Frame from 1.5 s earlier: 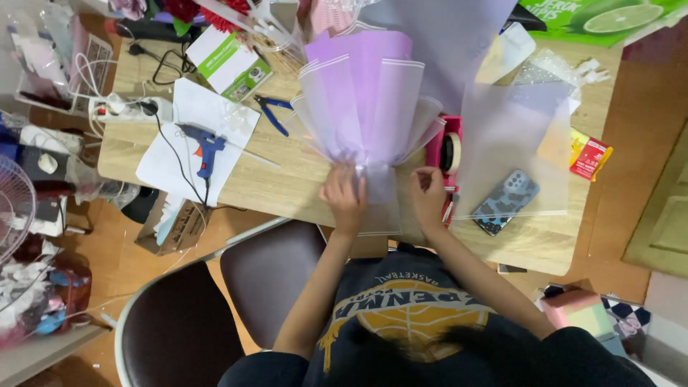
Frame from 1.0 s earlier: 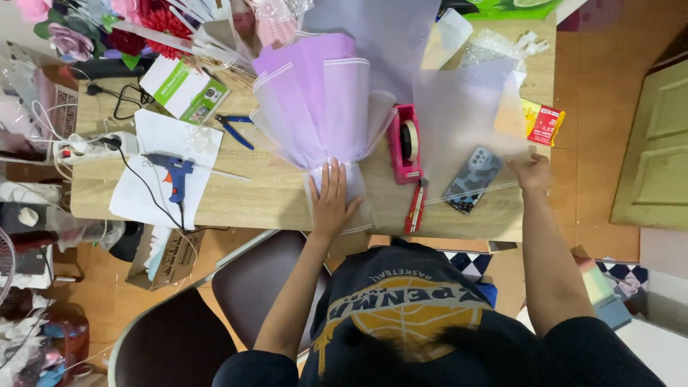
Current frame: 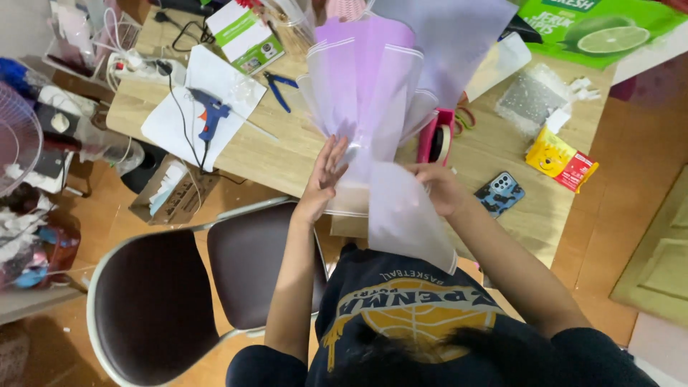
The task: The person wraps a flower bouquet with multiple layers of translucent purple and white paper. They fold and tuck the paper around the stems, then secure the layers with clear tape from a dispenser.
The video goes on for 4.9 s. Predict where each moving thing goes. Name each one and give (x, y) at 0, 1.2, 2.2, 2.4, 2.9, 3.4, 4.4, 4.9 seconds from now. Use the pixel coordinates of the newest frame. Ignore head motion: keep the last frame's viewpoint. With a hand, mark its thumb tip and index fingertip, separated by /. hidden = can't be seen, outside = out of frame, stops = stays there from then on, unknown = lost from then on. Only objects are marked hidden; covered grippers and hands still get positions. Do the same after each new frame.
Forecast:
purple wrapped flower bouquet: (362, 108) (362, 108) (362, 108) (362, 108) (363, 103) (365, 93) (308, 96) (361, 89)
large translucent wrapping sheet: (409, 215) (370, 192) (367, 193) (358, 193) (357, 192) (358, 191) (353, 209) (368, 201)
left hand: (335, 196)/(331, 136) (314, 173)/(309, 174) (367, 193)/(337, 164) (359, 182)/(332, 160) (354, 158)/(341, 163) (351, 154)/(347, 162) (333, 153)/(358, 154) (342, 157)/(346, 158)
right hand: (415, 182)/(396, 182) (370, 199)/(384, 171) (382, 214)/(397, 184) (371, 187)/(390, 175) (351, 165)/(374, 169) (362, 181)/(380, 168) (342, 220)/(355, 169) (411, 179)/(416, 159)

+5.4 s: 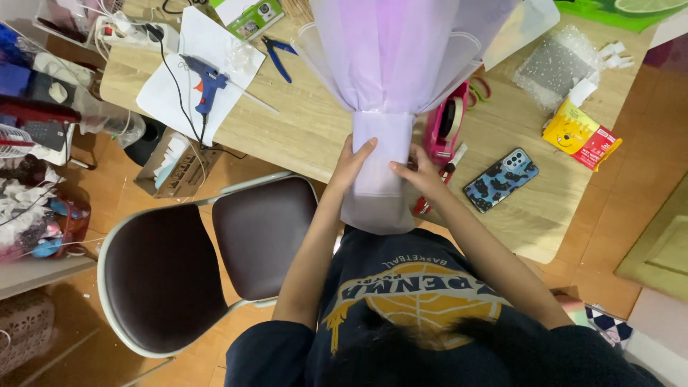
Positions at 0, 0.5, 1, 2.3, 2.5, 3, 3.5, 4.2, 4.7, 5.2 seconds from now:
purple wrapped flower bouquet: (385, 65) (375, 72) (370, 69) (377, 70) (375, 62) (396, 50) (413, 64) (374, 72) (376, 67) (394, 63)
large translucent wrapping sheet: (380, 172) (368, 168) (346, 175) (278, 140) (280, 127) (294, 112) (290, 124) stops
small translucent white-edged sheet: hidden hidden hidden (369, 155) (365, 150) (383, 154) (386, 155) (355, 151) stops
left hand: (378, 137)/(364, 130) (365, 135)/(347, 130) (321, 151)/(315, 144) (340, 148)/(321, 115) (344, 150)/(327, 114) (355, 146)/(342, 112) (371, 148)/(362, 119) (356, 124)/(356, 114) (348, 116)/(353, 109) (346, 111)/(355, 113)
right hand: (390, 165)/(404, 146) (376, 159)/(398, 146) (374, 176)/(389, 155) (372, 166)/(399, 163) (364, 160)/(385, 156) (390, 179)/(428, 149) (385, 167)/(430, 147) (357, 184)/(399, 152) (360, 183)/(392, 153) (363, 186)/(399, 158)

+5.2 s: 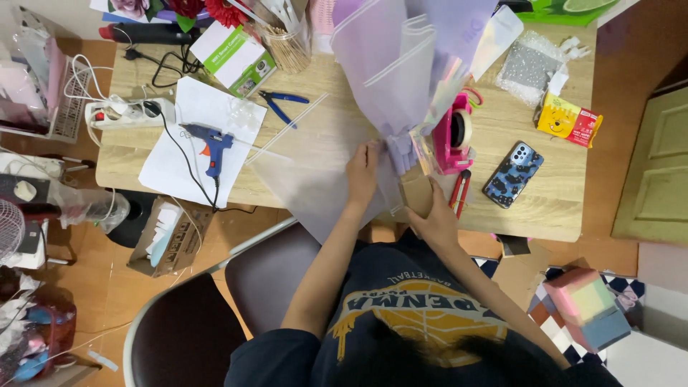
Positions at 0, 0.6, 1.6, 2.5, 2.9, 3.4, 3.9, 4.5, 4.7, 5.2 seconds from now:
purple wrapped flower bouquet: (400, 91) (419, 89) (355, 104) stops
small translucent white-edged sheet: (387, 181) (371, 179) (315, 178) (393, 179) (387, 174) (389, 173) stops
left hand: (371, 143)/(377, 144) (346, 149)/(350, 144) (316, 198)/(308, 182) (365, 161)/(359, 163) (356, 157)/(355, 158) (356, 157)/(354, 162) (360, 148)/(356, 151) (361, 152)/(359, 153) (361, 152)/(361, 152) (359, 156)/(357, 156)
right hand: (405, 209)/(431, 175) (426, 211)/(449, 183) (376, 214)/(383, 185) (401, 146)/(398, 142) (395, 140)/(394, 135) (394, 139)/(391, 133) (384, 139)/(391, 134) (388, 137)/(391, 137) stops

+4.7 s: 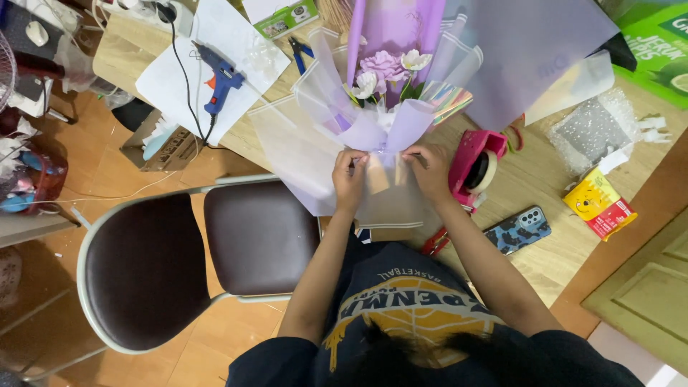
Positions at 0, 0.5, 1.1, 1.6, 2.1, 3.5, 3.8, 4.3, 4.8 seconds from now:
small folded translucent sheet: hidden hidden hidden hidden hidden (438, 198) (393, 218) (381, 185) (383, 180)
left hand: (366, 156)/(366, 156) (366, 154)/(364, 153) (360, 148)/(359, 156) (350, 157)/(342, 148) (426, 228)/(434, 224) (409, 224)/(404, 210) (369, 217)/(369, 182) (356, 157)/(352, 149) (357, 150)/(352, 152)
right hand: (402, 153)/(404, 153) (403, 152)/(411, 150) (420, 144)/(421, 144) (427, 151)/(428, 152) (424, 230)/(431, 210) (467, 222)/(457, 211) (438, 205)/(431, 190) (404, 166)/(407, 174) (405, 162)/(410, 165)

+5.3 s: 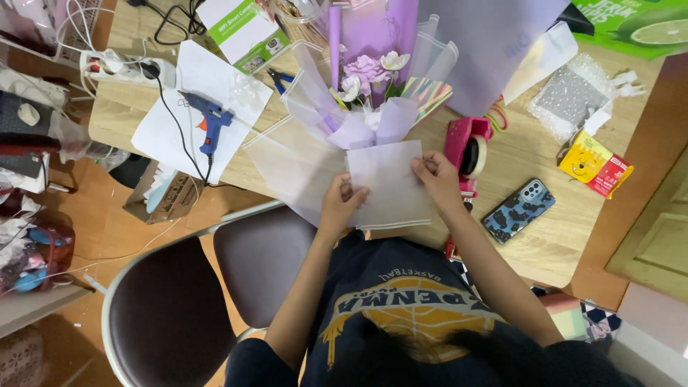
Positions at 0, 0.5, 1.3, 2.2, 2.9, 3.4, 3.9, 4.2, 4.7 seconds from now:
small folded translucent sheet: (388, 184) (382, 187) (383, 191) (382, 192) (381, 193) (379, 161) stops
left hand: (369, 189)/(357, 177) (350, 191)/(351, 176) (355, 203)/(350, 196) (357, 200)/(356, 196) (352, 195)/(356, 188) (347, 170)/(346, 168) (352, 173)/(352, 160) stops
right hand: (414, 163)/(415, 158) (407, 197)/(400, 188) (399, 208)/(400, 208) (404, 199)/(407, 184) (404, 200)/(401, 190) (401, 164)/(408, 157) (399, 159)/(405, 155) (401, 155)/(407, 151) (401, 153)/(406, 150)

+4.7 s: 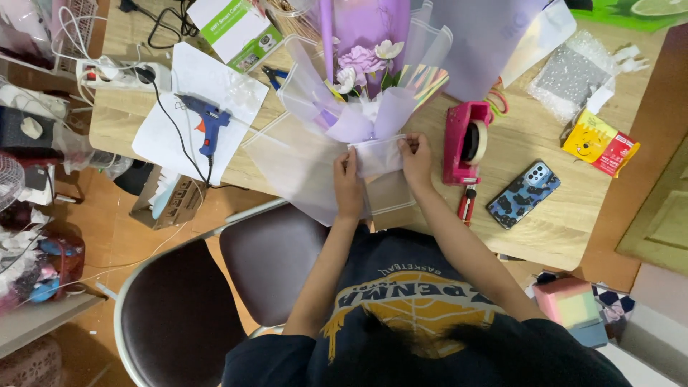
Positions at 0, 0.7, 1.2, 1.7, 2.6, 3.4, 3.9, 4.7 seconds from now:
small folded translucent sheet: (378, 156) (380, 153) (447, 147) (434, 140) (434, 140) (434, 140) (434, 140) (428, 145)
left hand: (353, 166)/(351, 146) (353, 172)/(364, 157) (369, 197)/(371, 177) (366, 201)/(381, 187) (374, 208)/(372, 198) (387, 167)/(355, 155) (407, 178)/(353, 154) (370, 199)/(330, 167)
right hand: (401, 140)/(405, 137) (407, 133)/(417, 138) (464, 165)/(485, 151) (415, 205)/(400, 190) (374, 172)/(372, 150) (381, 178)/(398, 142) (400, 199)/(404, 170) (454, 129)/(454, 122)

